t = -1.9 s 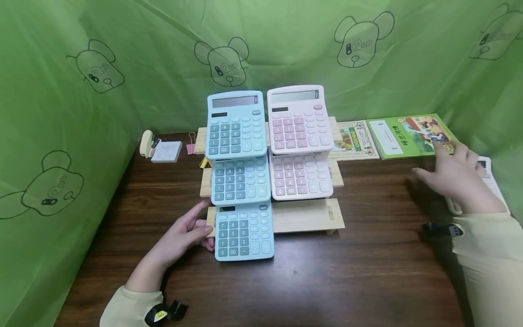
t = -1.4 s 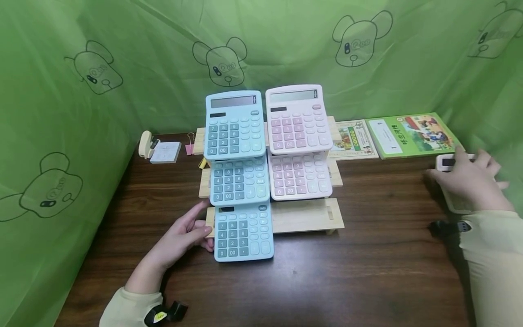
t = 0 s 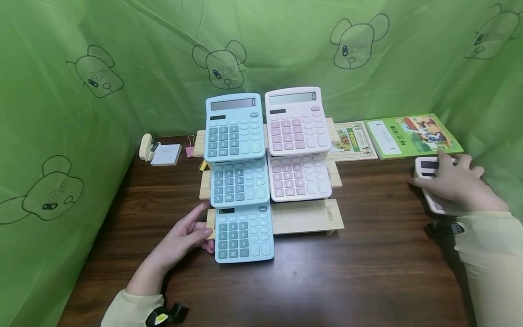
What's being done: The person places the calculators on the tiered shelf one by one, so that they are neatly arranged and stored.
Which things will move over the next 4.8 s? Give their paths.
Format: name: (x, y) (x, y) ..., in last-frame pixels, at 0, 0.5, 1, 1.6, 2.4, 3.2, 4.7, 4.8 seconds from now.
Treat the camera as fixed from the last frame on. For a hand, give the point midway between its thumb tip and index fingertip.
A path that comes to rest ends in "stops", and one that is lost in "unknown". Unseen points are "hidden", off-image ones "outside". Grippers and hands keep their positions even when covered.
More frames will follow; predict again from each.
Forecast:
pink calculator: (443, 185) (418, 179) (395, 190) (366, 227) (350, 233) (329, 243) (310, 236) (311, 235)
right hand: (431, 163) (400, 153) (372, 166) (347, 213) (330, 234) (312, 243) (310, 253) (309, 253)

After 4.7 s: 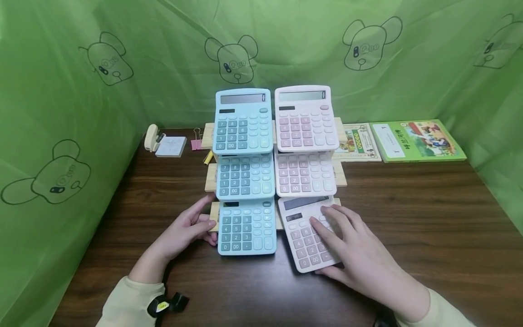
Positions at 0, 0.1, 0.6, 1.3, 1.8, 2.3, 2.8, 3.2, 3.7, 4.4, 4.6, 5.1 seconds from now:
pink calculator: (314, 233) (315, 232) (311, 230) (308, 227) (307, 222) stops
right hand: (312, 249) (312, 250) (310, 248) (307, 245) (305, 240) (306, 239) (305, 238) (304, 239) (309, 235) (316, 240) stops

